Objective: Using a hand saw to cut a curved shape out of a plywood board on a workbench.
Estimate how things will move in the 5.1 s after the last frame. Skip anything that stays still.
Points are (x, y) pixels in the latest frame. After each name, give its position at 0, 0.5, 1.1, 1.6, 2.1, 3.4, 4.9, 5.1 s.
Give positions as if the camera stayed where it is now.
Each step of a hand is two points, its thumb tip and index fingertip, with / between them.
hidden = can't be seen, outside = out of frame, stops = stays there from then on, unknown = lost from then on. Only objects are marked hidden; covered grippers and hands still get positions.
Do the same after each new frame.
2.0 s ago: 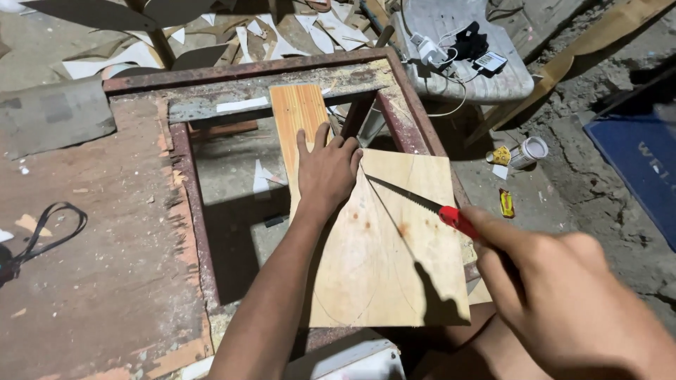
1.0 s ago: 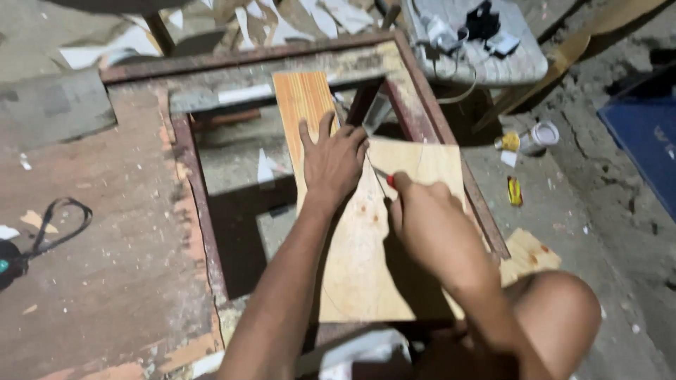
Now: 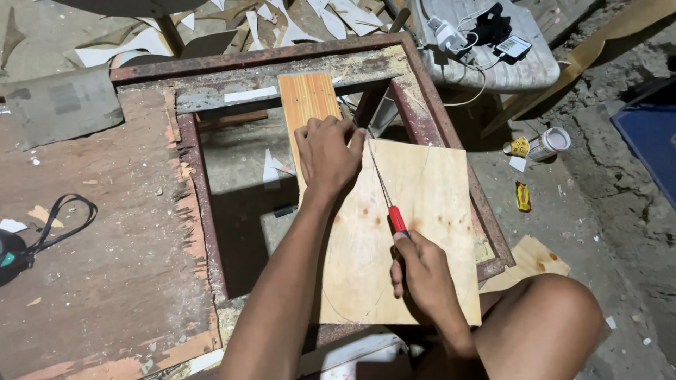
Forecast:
red-handled folding hand saw: (395, 214) (394, 215) (382, 205) (347, 181) (369, 204) (382, 206) (480, 282) (482, 278)
pale plywood board with pencilled curves: (391, 232) (391, 233) (396, 223) (398, 217) (400, 218) (405, 211) (397, 227) (398, 231)
left hand: (364, 130)/(356, 136) (354, 133)/(340, 120) (349, 132)/(338, 126) (344, 150)/(344, 135) (338, 150)/(339, 134) (350, 130)/(365, 120) (383, 178)/(357, 140) (385, 182)/(361, 141)
right hand: (398, 234)/(401, 260) (398, 236)/(397, 260) (382, 230)/(388, 246) (320, 196)/(331, 220) (363, 257)/(362, 239) (381, 257)/(386, 221) (515, 333)/(505, 295) (516, 332)/(512, 292)

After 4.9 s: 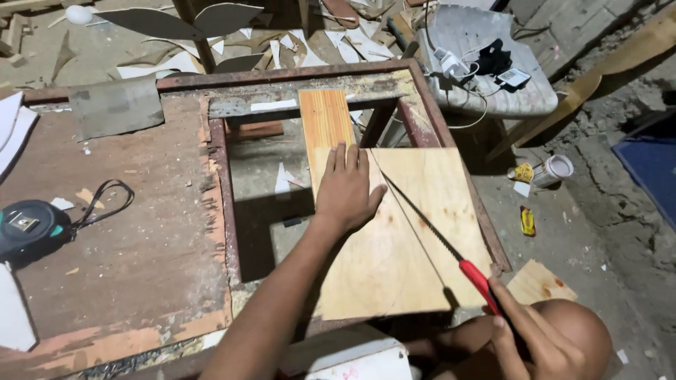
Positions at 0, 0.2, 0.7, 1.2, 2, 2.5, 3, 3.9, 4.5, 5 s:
red-handled folding hand saw: (468, 269) (470, 265) (472, 249) (463, 234) (431, 228) (457, 234) (463, 224) (482, 252) (436, 219) (422, 212)
left hand: (385, 185)/(362, 150) (387, 188)/(366, 152) (377, 185)/(370, 159) stops
right hand: (498, 314)/(490, 281) (499, 313)/(496, 277) (511, 301)/(495, 255) (497, 289)/(483, 239) (462, 277)/(453, 235) (476, 278)/(464, 232) (502, 272)/(478, 221) (532, 303)/(506, 257) (459, 256)/(449, 221) (442, 246)/(429, 211)

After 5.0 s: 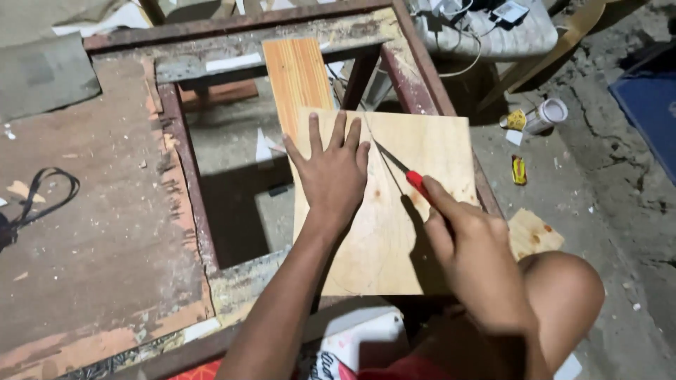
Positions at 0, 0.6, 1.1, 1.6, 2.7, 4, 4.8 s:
red-handled folding hand saw: (414, 179) (408, 196) (414, 192) (441, 204) (459, 202) (415, 124) (410, 149)
left hand: (368, 145)/(358, 118) (373, 134)/(360, 116) (407, 111)/(368, 126) (402, 109)/(373, 124) (400, 106)/(377, 115) (399, 104)/(373, 120) (397, 104)/(367, 116)
right hand: (438, 218)/(422, 178) (425, 243)/(417, 197) (435, 237)/(425, 201) (466, 263)/(458, 207) (497, 259)/(475, 209) (439, 104)/(425, 118) (436, 177)/(415, 158)

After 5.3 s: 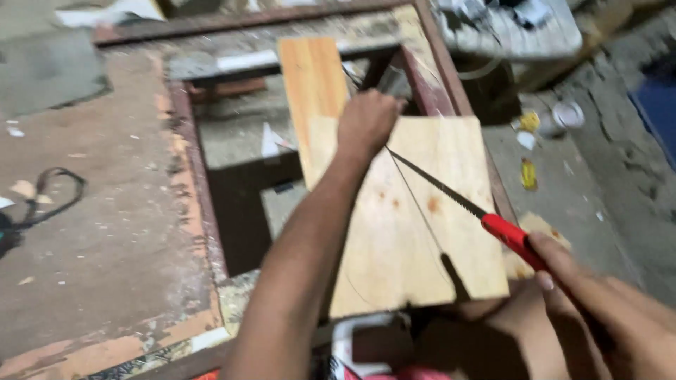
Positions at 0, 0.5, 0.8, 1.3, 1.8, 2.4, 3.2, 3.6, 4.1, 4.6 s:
red-handled folding hand saw: (493, 225) (519, 254) (519, 255) (512, 253) (436, 186) (415, 192) (420, 175) (423, 152) (438, 200) (434, 181)
left hand: (406, 108)/(387, 117) (411, 110)/(381, 124) (426, 123)/(380, 131) (426, 125)/(378, 134) (425, 123)/(379, 136) (424, 121)/(383, 135) (420, 118)/(386, 128) (418, 105)/(379, 129) (423, 121)/(382, 129) (421, 120)/(380, 127)
right hand: (515, 284)/(500, 211) (574, 336)/(561, 264) (579, 340)/(558, 271) (567, 326)/(550, 275) (462, 230)/(442, 191) (439, 241)/(425, 193) (444, 185)/(439, 177) (439, 150)/(431, 156) (461, 240)/(452, 204) (460, 207)/(455, 184)

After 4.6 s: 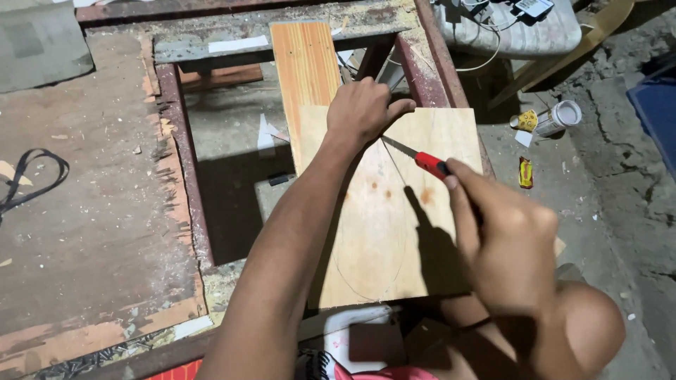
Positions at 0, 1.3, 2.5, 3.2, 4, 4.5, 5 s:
red-handled folding hand saw: (425, 160) (408, 156) (419, 156) (426, 161) (423, 147) (417, 159) (529, 212)
right hand: (450, 187)/(446, 164) (427, 183)/(416, 157) (445, 181)/(437, 153) (445, 182)/(435, 165) (460, 140)/(456, 128) (461, 192)/(449, 171) (618, 275)/(610, 232)

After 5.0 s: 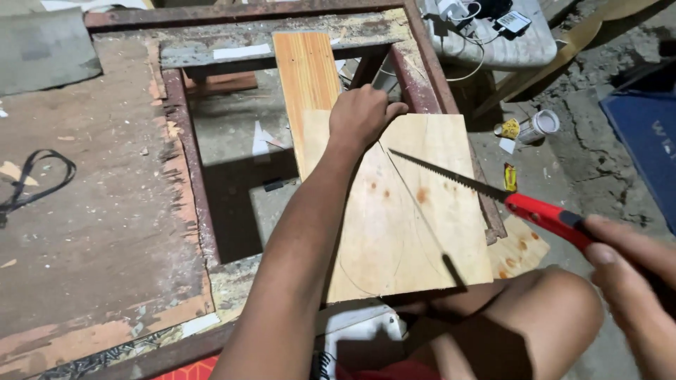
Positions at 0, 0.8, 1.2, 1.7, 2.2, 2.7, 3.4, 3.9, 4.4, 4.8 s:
red-handled folding hand saw: (518, 204) (501, 208) (418, 160) (421, 158) (426, 163) (405, 150) (403, 137) (404, 165) (402, 135) (414, 167)
left hand: (406, 106)/(374, 118) (405, 105)/(370, 119) (405, 107)/(371, 121) (402, 103)/(371, 116) (403, 103)/(370, 119) (400, 101)/(372, 116) (401, 104)/(373, 116) (399, 105)/(373, 118) (402, 97)/(375, 120) (406, 89)/(378, 115)
right hand: (596, 255)/(588, 219) (568, 258)/(557, 225) (440, 190)/(433, 175) (447, 178)/(440, 165) (460, 192)/(446, 176) (423, 163)/(415, 162) (421, 137)/(413, 133) (423, 193)/(414, 172) (423, 125)/(417, 120) (438, 191)/(434, 171)

